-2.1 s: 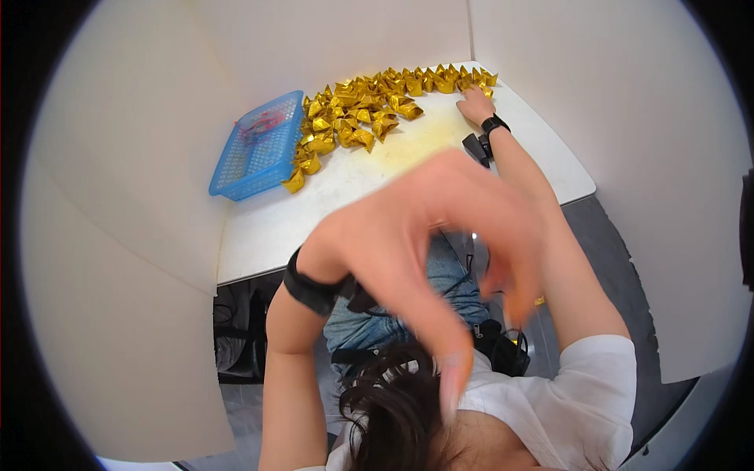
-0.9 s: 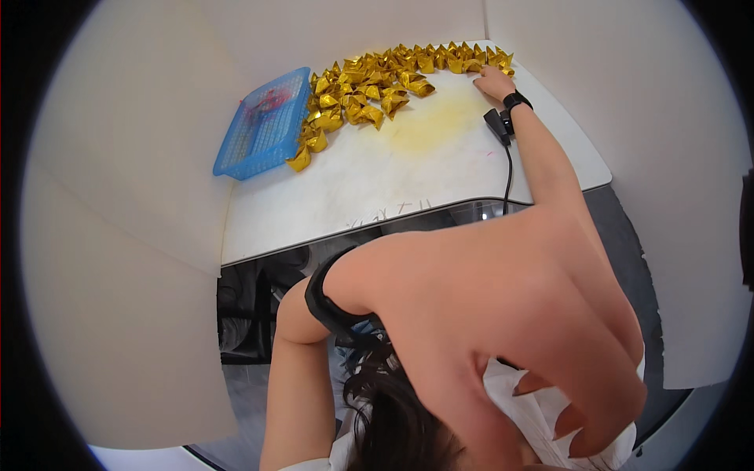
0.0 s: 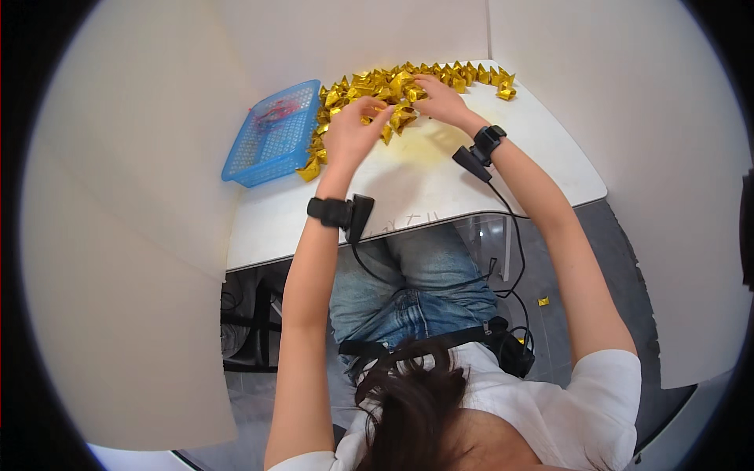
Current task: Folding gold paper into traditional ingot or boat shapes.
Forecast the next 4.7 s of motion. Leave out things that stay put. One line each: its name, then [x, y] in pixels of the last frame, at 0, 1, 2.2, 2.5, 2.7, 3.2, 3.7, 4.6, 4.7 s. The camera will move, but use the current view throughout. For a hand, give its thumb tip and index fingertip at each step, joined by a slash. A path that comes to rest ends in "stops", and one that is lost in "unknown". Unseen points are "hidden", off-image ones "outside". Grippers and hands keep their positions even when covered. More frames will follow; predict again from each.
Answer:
gold foil paper ingot: [385, 131] [377, 134] [359, 128] [364, 124] [368, 120] [366, 124] [366, 126] [367, 136] [367, 137]
left hand: [393, 111]/[376, 110] [370, 145]/[367, 141] [349, 144]/[349, 135] [349, 145]/[353, 138] [351, 146]/[358, 142] [350, 138]/[351, 146] [341, 137]/[332, 156] [345, 143]/[339, 136] [346, 143]/[338, 135]
right hand: [415, 103]/[415, 80] [390, 130]/[390, 128] [389, 119]/[383, 133] [390, 117]/[387, 129] [396, 111]/[392, 121] [403, 107]/[399, 115] [400, 110]/[398, 119] [401, 110]/[394, 112] [399, 113]/[394, 113]

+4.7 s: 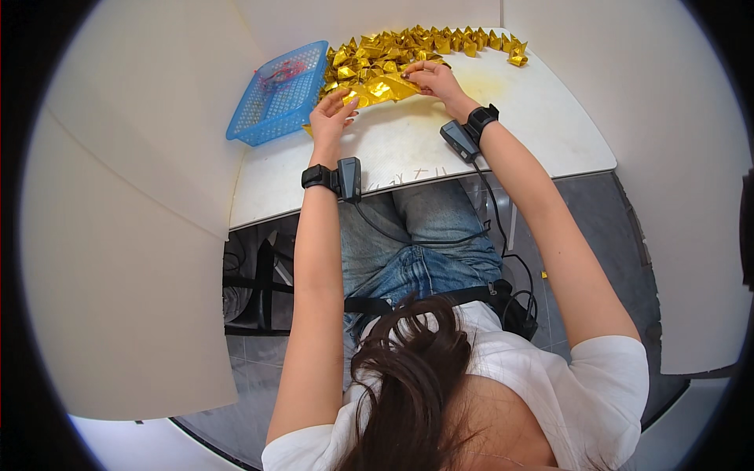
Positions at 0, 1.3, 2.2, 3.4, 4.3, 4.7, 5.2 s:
left hand: [356, 101]/[348, 92] [352, 98]/[340, 97] [353, 97]/[348, 103] [347, 96]/[346, 96] [346, 98]/[332, 89] [346, 97]/[336, 95] [343, 97]/[336, 96]

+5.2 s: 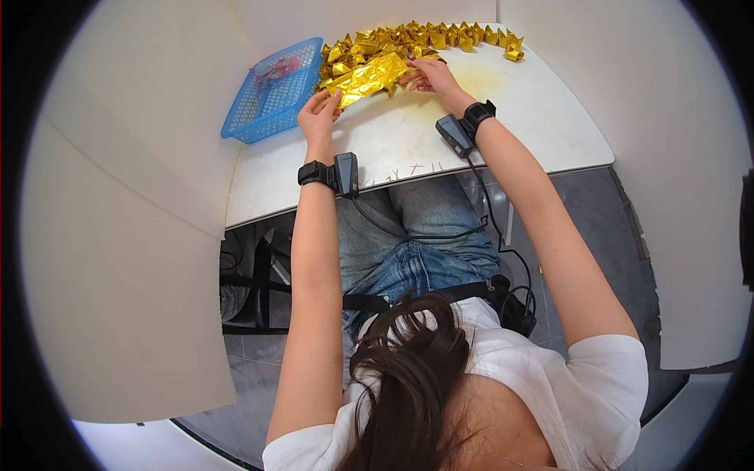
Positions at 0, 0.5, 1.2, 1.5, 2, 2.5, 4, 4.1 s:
left hand: [339, 92]/[333, 92] [342, 92]/[334, 91] [348, 95]/[340, 94] [352, 96]/[344, 93] [355, 98]/[355, 90] [360, 100]/[358, 88] stops
right hand: [413, 61]/[405, 66] [410, 67]/[402, 62] [400, 67]/[392, 67] [400, 69]/[398, 66] [404, 71]/[404, 73] [398, 78]/[404, 79] stops

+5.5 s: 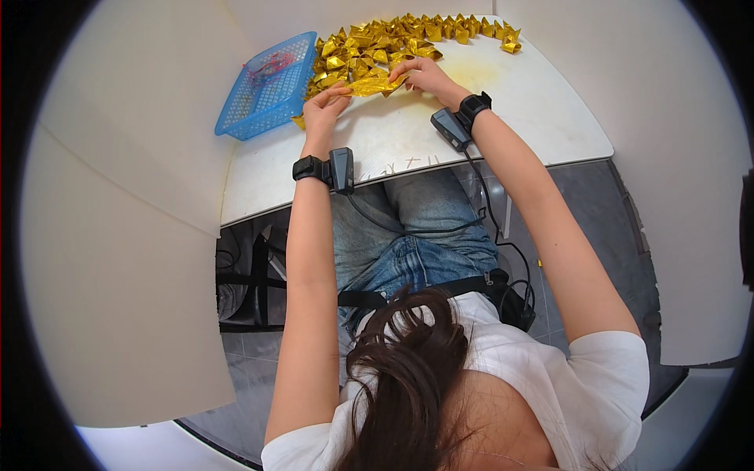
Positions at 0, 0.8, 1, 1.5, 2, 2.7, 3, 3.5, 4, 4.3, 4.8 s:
left hand: [348, 99]/[349, 90] [358, 110]/[355, 87] [357, 109]/[355, 91] [344, 98]/[348, 89] [344, 101]/[353, 91] [341, 92]/[349, 82] [343, 92]/[352, 82] [353, 93]/[350, 81] [355, 91]/[337, 71] [355, 92]/[340, 76] [358, 86]/[357, 78]
right hand: [408, 80]/[390, 79] [415, 70]/[402, 69] [413, 69]/[402, 68] [417, 56]/[405, 51] [537, 419]/[520, 466] [581, 447]/[608, 463] [619, 457]/outside [411, 34]/[394, 33] [384, 82]/[373, 70] [384, 87]/[374, 75] [387, 85]/[382, 76]

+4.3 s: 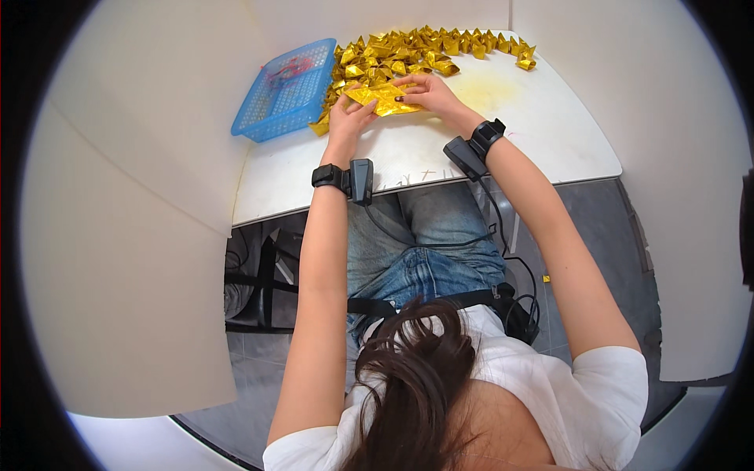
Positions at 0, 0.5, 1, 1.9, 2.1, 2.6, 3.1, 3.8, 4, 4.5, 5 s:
gold foil paper ingot: [384, 99] [388, 96] [395, 101] [428, 103] [427, 100] [420, 95] stops
left hand: [374, 102]/[360, 85] [377, 95]/[376, 88] [387, 91]/[384, 93] [419, 95]/[427, 94] [417, 91]/[421, 91] [410, 91]/[413, 89] stops
right hand: [403, 99]/[393, 85] [406, 97]/[401, 87] [404, 101]/[400, 94] [443, 81]/[438, 86] [443, 80]/[438, 83] outside outside outside outside outside outside

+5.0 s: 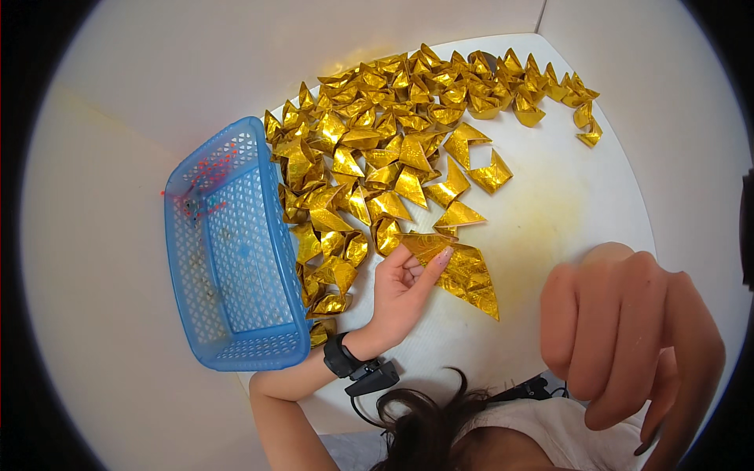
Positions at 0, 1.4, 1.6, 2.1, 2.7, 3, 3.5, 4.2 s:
gold foil paper ingot: [458, 270] [464, 269] [458, 267] [457, 272] [463, 271] [464, 269] [453, 257] [440, 245]
left hand: [444, 261]/[446, 240] [444, 262]/[446, 243] [443, 259]/[444, 239] [444, 263]/[444, 242] [447, 259]/[447, 239] [449, 261]/[449, 241] [435, 247]/[436, 233] [414, 229]/[419, 212]
right hand: [632, 436]/[637, 418] [723, 210]/[699, 228] [705, 103]/[691, 93] [613, 96]/[593, 86] [553, 99]/[531, 91] [536, 108]/[512, 100] [511, 107]/[483, 100] [474, 243]/[447, 245]

